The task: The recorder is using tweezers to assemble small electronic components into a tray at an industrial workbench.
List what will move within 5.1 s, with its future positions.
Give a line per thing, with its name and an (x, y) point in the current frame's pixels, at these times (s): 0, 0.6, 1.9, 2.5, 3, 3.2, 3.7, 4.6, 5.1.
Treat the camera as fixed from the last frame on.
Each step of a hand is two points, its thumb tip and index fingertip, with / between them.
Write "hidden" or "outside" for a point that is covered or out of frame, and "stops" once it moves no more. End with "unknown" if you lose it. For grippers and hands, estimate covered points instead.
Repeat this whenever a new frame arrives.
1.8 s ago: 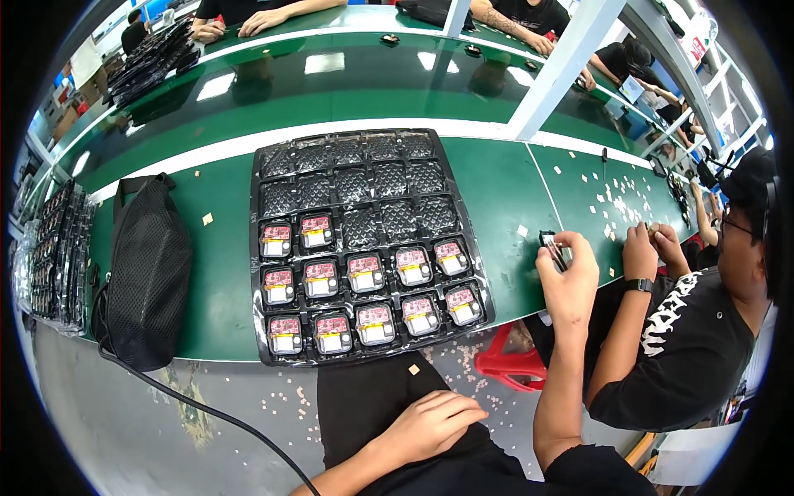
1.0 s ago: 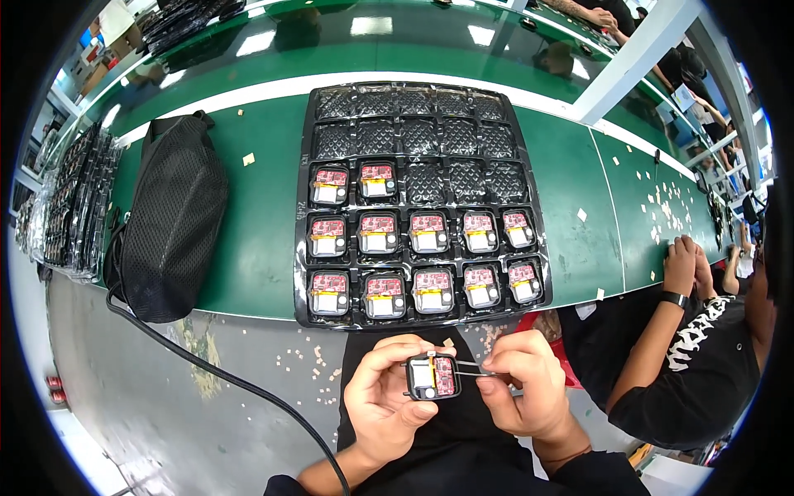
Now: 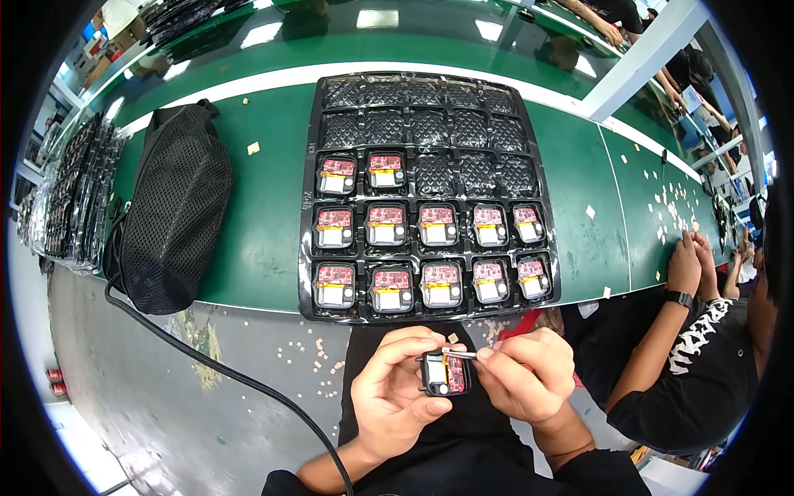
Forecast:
metal tweezers: (464, 355) (465, 355) (456, 358) (545, 303) (575, 237) (568, 236) (567, 238) (567, 228) (566, 216)
black module with red circuit board: (445, 373) (446, 374) (440, 375) (430, 378) (456, 275) (448, 197) (444, 187) (438, 174) (438, 174)
left hand: (452, 410)/(431, 340) (454, 409)/(433, 341) (449, 400)/(426, 334) (440, 420)/(413, 340) (470, 315)/(458, 232) (463, 234)/(451, 169) (448, 190)/(439, 169) (528, 413)/(544, 401) (512, 401)/(517, 390)
right hand: (479, 357)/(483, 353) (471, 364)/(478, 351) (478, 361)/(475, 353) (536, 310)/(554, 298) (570, 245)/(574, 233) (564, 245)/(569, 234) (562, 249)/(569, 239) (564, 237)/(566, 229) (569, 227)/(568, 221)

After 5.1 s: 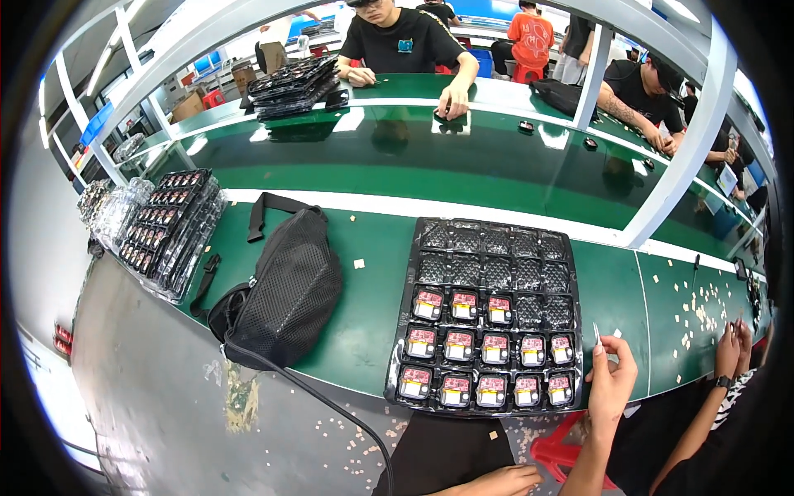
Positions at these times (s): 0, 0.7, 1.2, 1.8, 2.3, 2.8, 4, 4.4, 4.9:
metal tweezers: (598, 337) (595, 342) (609, 356) (629, 360) (547, 470) (522, 454) (492, 443) (491, 444) (525, 485)
black module with red circuit board: hidden hidden (631, 345) (628, 350) (517, 453) (476, 454) (478, 456) (479, 457) (507, 470)
left hand: (530, 492)/(538, 483) (531, 487)/(538, 480) (534, 482)/(543, 476) (537, 482)/(544, 478) (485, 475)/(497, 421) (475, 478)/(471, 424) (482, 480)/(474, 433) (484, 477)/(474, 432) (508, 470)/(503, 449)
right hand: (599, 347)/(600, 342) (597, 354)/(601, 344) (608, 366)/(611, 358) (624, 354)/(638, 342) (493, 483)/(524, 427) (485, 485)/(513, 427) (497, 449)/(507, 438) (501, 449)/(506, 444) (486, 478)/(503, 455)

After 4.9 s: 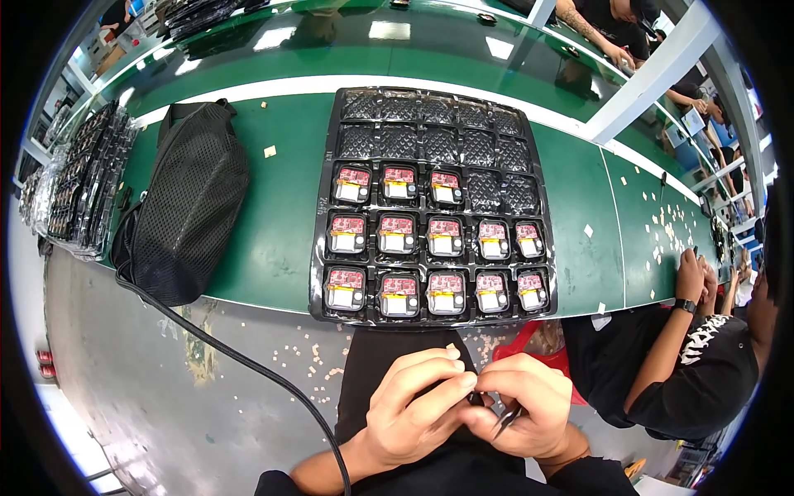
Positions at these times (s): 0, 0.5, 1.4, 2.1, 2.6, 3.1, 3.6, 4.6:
metal tweezers: (506, 420) (496, 232) (595, 242) (589, 242) (587, 240) (586, 241) (585, 242) (581, 246)
black module with red circuit board: (478, 396) (488, 204) (486, 190) stops
left hand: (481, 399)/(471, 376) (490, 397)/(497, 383) (492, 380)/(498, 369) stops
right hand: (456, 413)/(473, 382) (513, 221)/(499, 201) (590, 234)/(590, 224) (583, 237)/(583, 228) (582, 237)/(582, 228) (583, 237)/(583, 228) (582, 238)/(583, 227) (578, 243)/(577, 232)

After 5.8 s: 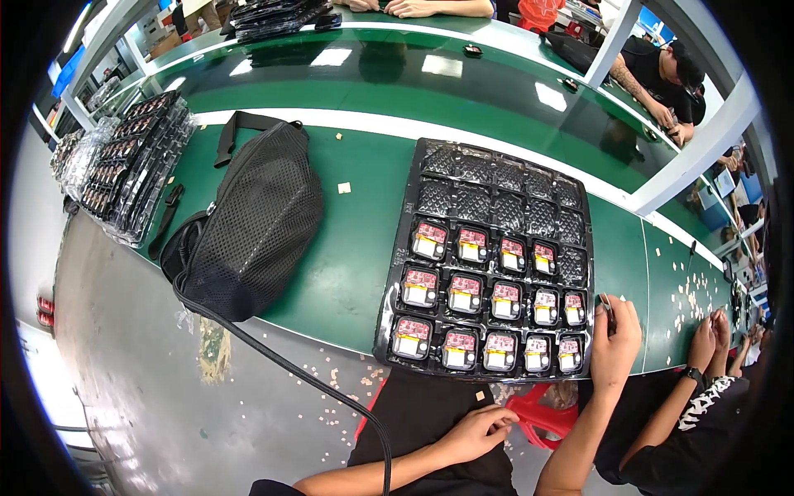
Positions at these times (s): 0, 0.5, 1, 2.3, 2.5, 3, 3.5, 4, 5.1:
metal tweezers: (609, 315) (609, 316) (608, 315) (612, 320) (620, 330) (634, 323) (540, 467) (552, 403) (500, 415)
black module with red circuit board: hidden hidden hidden (646, 309) (646, 309) (637, 308) (531, 439) (497, 426) (491, 422)
left hand: (506, 429)/(515, 419) (506, 429)/(514, 419) (505, 429)/(514, 419) (504, 431)/(513, 421) (499, 430)/(506, 421) (501, 433)/(510, 425) (486, 433)/(519, 419) (478, 448)/(488, 396) (486, 450)/(484, 392)
right hand: (605, 311)/(607, 300) (604, 311)/(606, 300) (605, 311)/(607, 300) (605, 315)/(609, 305) (613, 321)/(626, 307) (626, 312)/(641, 308) (515, 448)/(532, 418) (504, 435)/(536, 384) (505, 419)/(517, 409)

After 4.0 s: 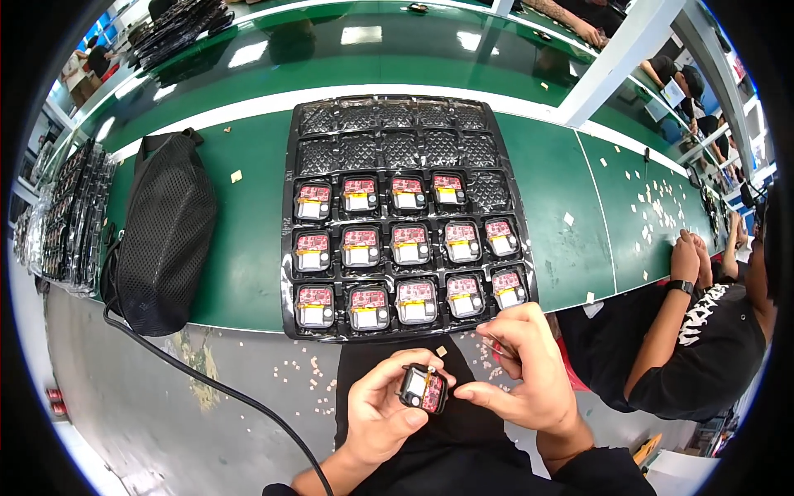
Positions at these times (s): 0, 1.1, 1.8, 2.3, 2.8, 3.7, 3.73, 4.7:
metal tweezers: (502, 350) (448, 372) (444, 367) (453, 369) (539, 322) (565, 250) (562, 258) (587, 315)
black module with red circuit board: (423, 389) (419, 385) (421, 385) (416, 392) (507, 290) (490, 189) stops
black module with red circuit board: hidden hidden hidden hidden hidden (613, 229) (613, 229) (575, 271)
left hand: (419, 415)/(428, 353) (436, 415)/(417, 351) (438, 412)/(417, 348) (438, 418)/(408, 359) (470, 409)/(444, 394) (479, 382)/(485, 368) (479, 382)/(484, 368) (476, 388)/(480, 375)
right hand: (457, 394)/(475, 331) (456, 376)/(462, 363) (452, 373)/(461, 361) (451, 375)/(459, 361) (507, 311)/(515, 289) (554, 242)/(550, 227) (552, 251)/(548, 235) (561, 302)/(587, 258)

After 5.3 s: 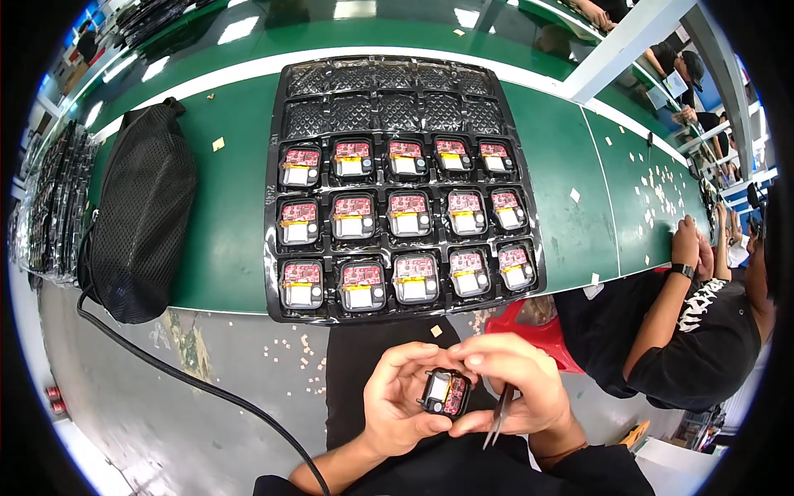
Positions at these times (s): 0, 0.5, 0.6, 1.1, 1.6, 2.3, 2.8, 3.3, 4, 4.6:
metal tweezers: (499, 415) (455, 364) (454, 366) (458, 354) (434, 356) (435, 359) (435, 358) (579, 242) (555, 220) (554, 219)
black module with red circuit board: (445, 393) (415, 375) (417, 376) (409, 370) (414, 372) (415, 378) (420, 373) (349, 351) (305, 122) (307, 110)
left hand: (448, 428)/(427, 343) (441, 407)/(409, 349) (442, 407)/(411, 350) (437, 402)/(401, 346) (436, 404)/(402, 345) (438, 405)/(403, 350) (443, 404)/(404, 349) (397, 383)/(299, 327) (321, 125)/(301, 117) (393, 214)/(399, 167)
right hand: (452, 428)/(466, 353) (451, 379)/(458, 355) (448, 378)/(457, 358) (448, 364)/(455, 349) (448, 361)/(451, 351) (446, 365)/(452, 352) (447, 361)/(451, 351) (567, 255)/(572, 244) (555, 230)/(556, 224) (556, 231)/(558, 225)

